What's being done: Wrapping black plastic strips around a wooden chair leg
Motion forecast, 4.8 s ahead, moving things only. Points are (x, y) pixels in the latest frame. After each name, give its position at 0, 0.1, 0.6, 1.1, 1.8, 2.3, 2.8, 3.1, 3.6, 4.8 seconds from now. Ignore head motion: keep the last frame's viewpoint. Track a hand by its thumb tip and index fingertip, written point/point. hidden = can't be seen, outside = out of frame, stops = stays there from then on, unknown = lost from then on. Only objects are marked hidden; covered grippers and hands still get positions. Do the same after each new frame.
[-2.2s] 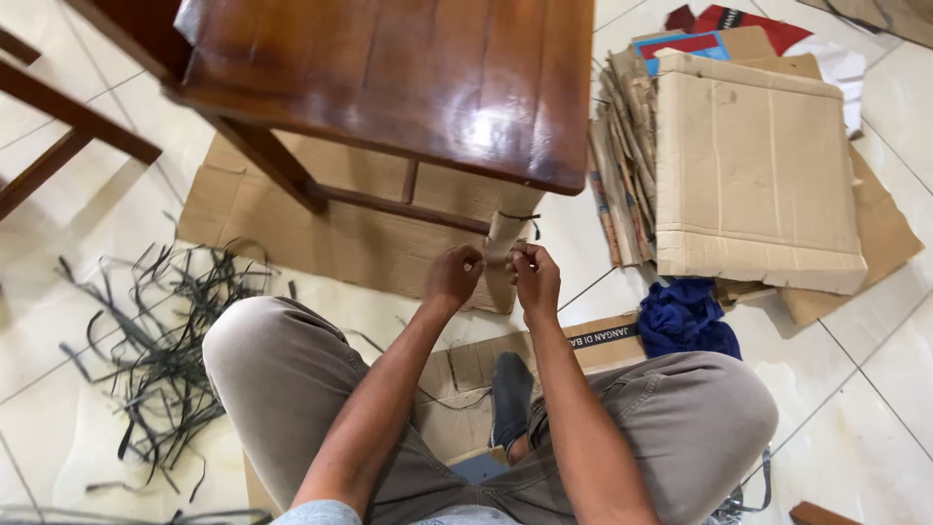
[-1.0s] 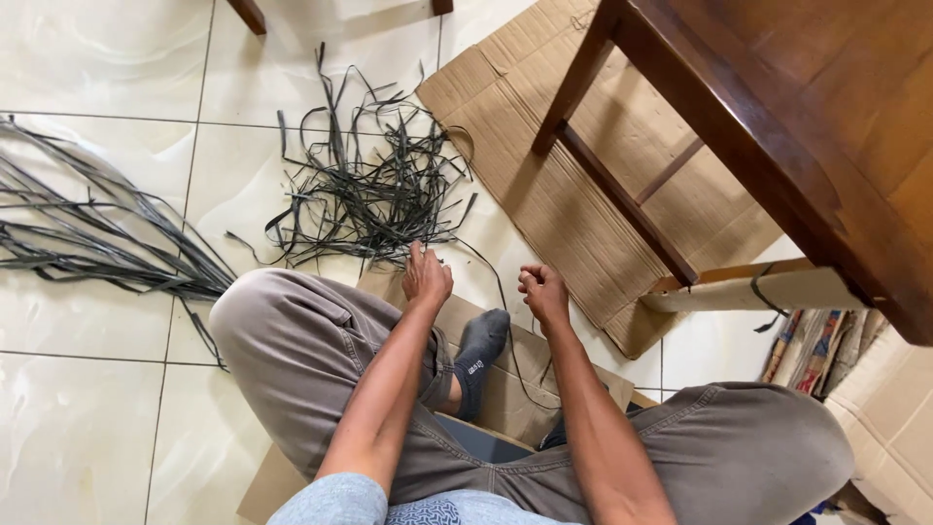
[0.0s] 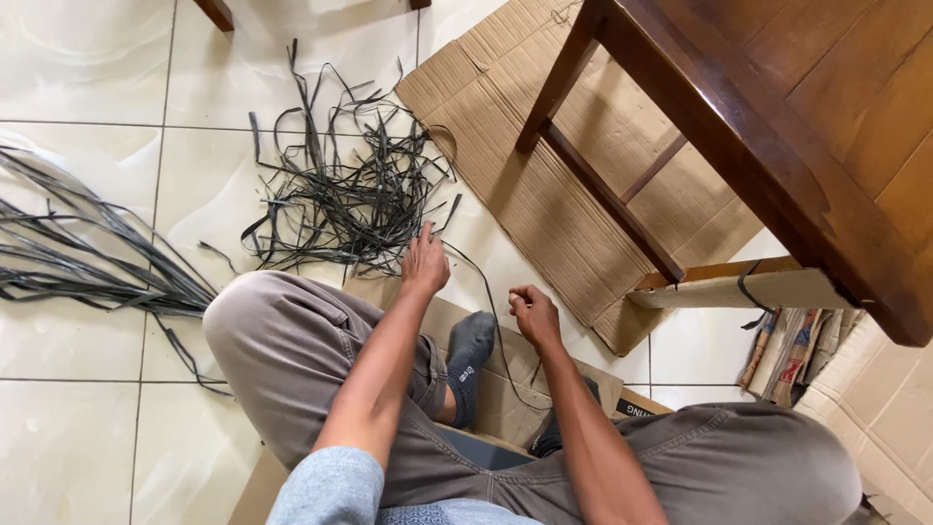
black plastic strip with a bent end: (445, 223) (442, 228) (484, 229) (526, 267) (522, 260) stops
short black plastic strip: hidden hidden hidden hidden hidden hidden (414, 238) (423, 243) (459, 245) (518, 257)
left hand: (442, 258)/(435, 243) (442, 259)/(434, 248) (482, 240)/(489, 237) (515, 270)/(511, 257) (408, 258)/(408, 255) (423, 246)/(417, 242) (416, 240)/(413, 232) (428, 246)/(423, 241) (456, 247)/(459, 245) (514, 267)/(511, 260)
right hand: (512, 297)/(510, 293) (516, 303)/(514, 298) (518, 301)/(515, 297) (525, 299)/(522, 293) (516, 300)/(515, 296) (512, 303)/(510, 297) (510, 305)/(507, 299) (510, 306)/(506, 301) (510, 306)/(506, 301) (523, 270)/(518, 267)

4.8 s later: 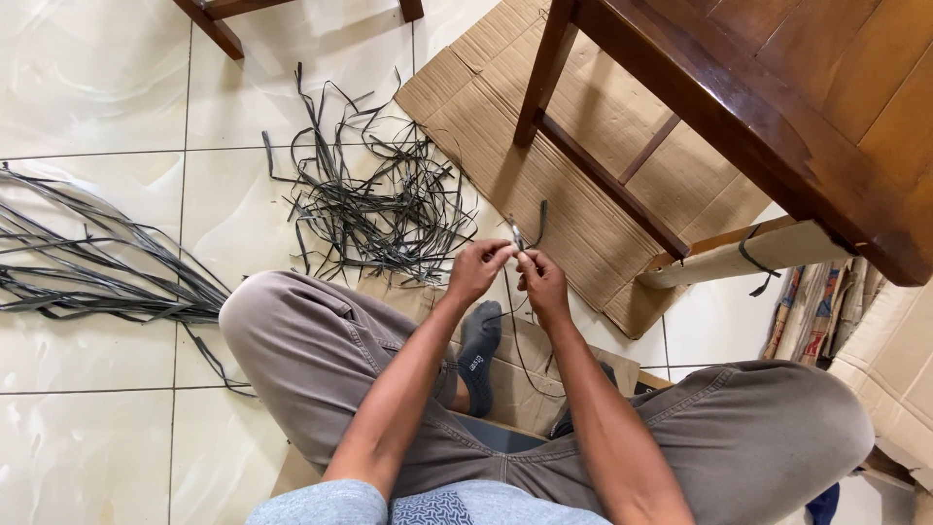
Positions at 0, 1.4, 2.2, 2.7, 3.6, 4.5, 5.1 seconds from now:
short black plastic strip: (516, 242) (530, 239) (620, 276) (742, 303) (729, 267) (710, 292) (714, 292)
left hand: (513, 252)/(510, 245) (470, 242)/(463, 241) (605, 248)/(602, 251) (701, 296)/(700, 259) (714, 248)/(710, 247) (715, 286)/(710, 287) (715, 298)/(713, 294)
right hand: (522, 254)/(517, 251) (545, 251)/(544, 256) (637, 299)/(629, 303) (741, 342)/(728, 346) (754, 269)/(741, 279) (715, 306)/(705, 307) (706, 311)/(702, 311)

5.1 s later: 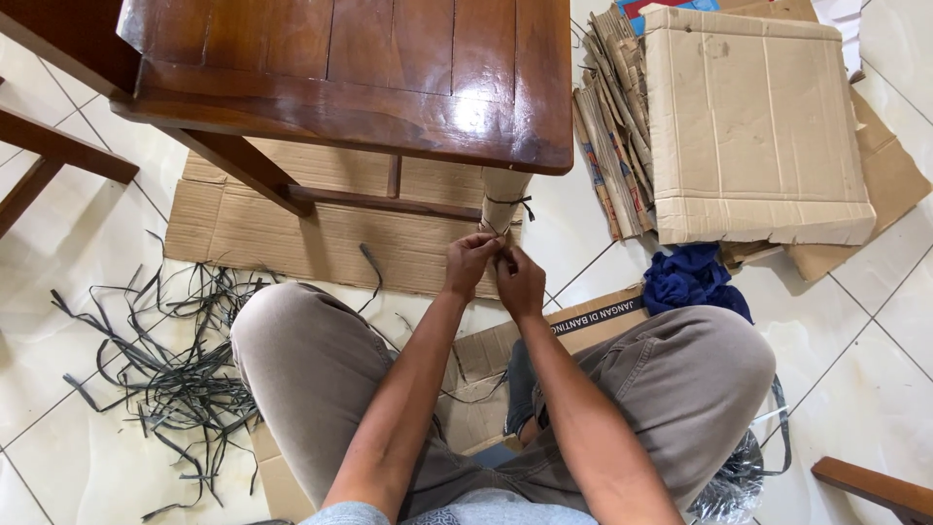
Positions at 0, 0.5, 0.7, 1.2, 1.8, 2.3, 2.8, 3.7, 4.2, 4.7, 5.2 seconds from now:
left hand: (504, 241)/(500, 239) (505, 247)/(505, 243) (497, 249)/(501, 238) (502, 237)/(499, 233) (499, 239)/(496, 237) (486, 223)/(488, 234) (493, 229)/(490, 229) (494, 240)/(492, 236) (489, 240)/(488, 239) (490, 244)/(495, 237) (492, 254)/(501, 246)
right hand: (502, 257)/(501, 259) (493, 232)/(503, 235) (502, 229)/(510, 235) (510, 236)/(515, 234) (511, 234)/(504, 229) (508, 233)/(505, 231) (507, 232)/(507, 224) (509, 238)/(504, 231) (516, 229)/(520, 227) (519, 224)/(524, 224) (514, 220)/(522, 222)

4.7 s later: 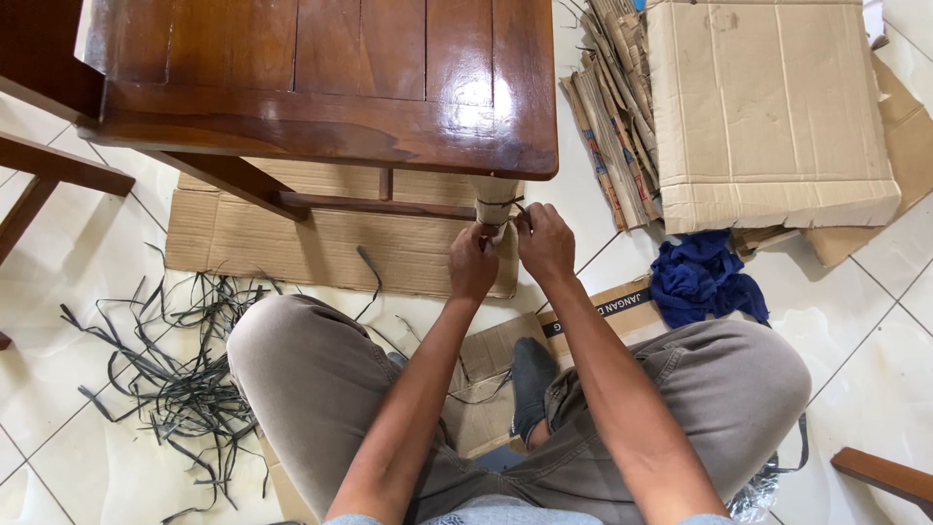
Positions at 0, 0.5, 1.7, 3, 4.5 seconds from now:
left hand: (491, 243)/(495, 235) (493, 254)/(501, 245) (492, 242)/(496, 237) (494, 221)/(498, 225) (494, 228)/(498, 224)
right hand: (520, 222)/(525, 222) (515, 217)/(524, 219) (503, 232)/(500, 224) (504, 227)/(504, 223) (503, 225)/(500, 224)

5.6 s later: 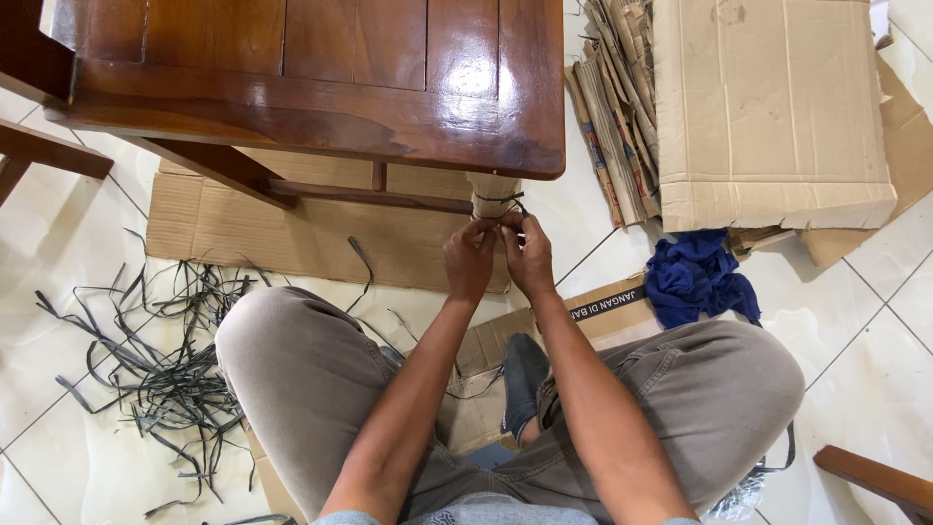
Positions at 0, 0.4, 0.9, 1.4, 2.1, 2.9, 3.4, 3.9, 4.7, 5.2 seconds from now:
thin black plastic strip: hidden hidden hidden hidden hidden hidden hidden hidden (222, 329) (300, 315)
left hand: (493, 230)/(495, 225) (495, 224)/(493, 224) (493, 223)/(493, 227) (488, 223)/(492, 227) (486, 224)/(488, 226) (420, 287)/(417, 282) (340, 329)/(336, 322) (283, 353)/(282, 345) (237, 335)/(232, 330) (294, 313)/(291, 309)
right hand: (505, 226)/(504, 222) (506, 227)/(503, 220) (516, 218)/(522, 212) (522, 213)/(530, 204) (528, 229)/(530, 220) (471, 289)/(468, 283) (401, 321)/(399, 316) (383, 336)/(383, 331) (377, 343)/(375, 338) (307, 315)/(302, 309)

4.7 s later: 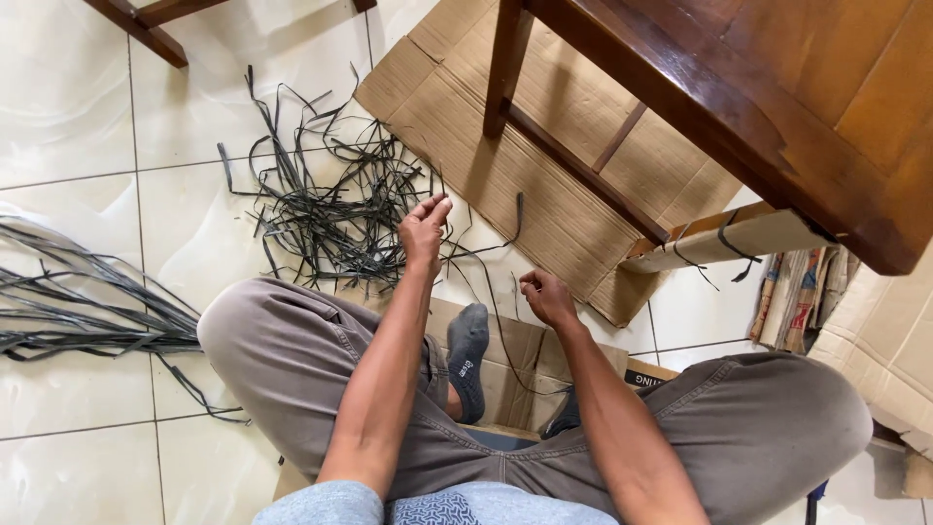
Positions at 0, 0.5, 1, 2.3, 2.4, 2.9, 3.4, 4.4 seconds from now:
thin black plastic strip: (439, 190) (523, 225) (565, 247) (648, 288) (652, 288) (642, 282) (652, 274) (619, 272)
left hand: (448, 203)/(442, 196) (517, 219)/(510, 214) (555, 231)/(550, 232) (659, 286)/(644, 261) (659, 286)/(645, 261) (638, 279)/(639, 253) (638, 273)/(640, 264) (623, 259)/(621, 253)
right hand: (525, 288)/(521, 283) (540, 229)/(533, 221) (577, 261)/(581, 263) (725, 327)/(730, 323) (718, 319)/(722, 313) (659, 285)/(657, 285) (677, 276)/(664, 279) (642, 283)/(646, 275)

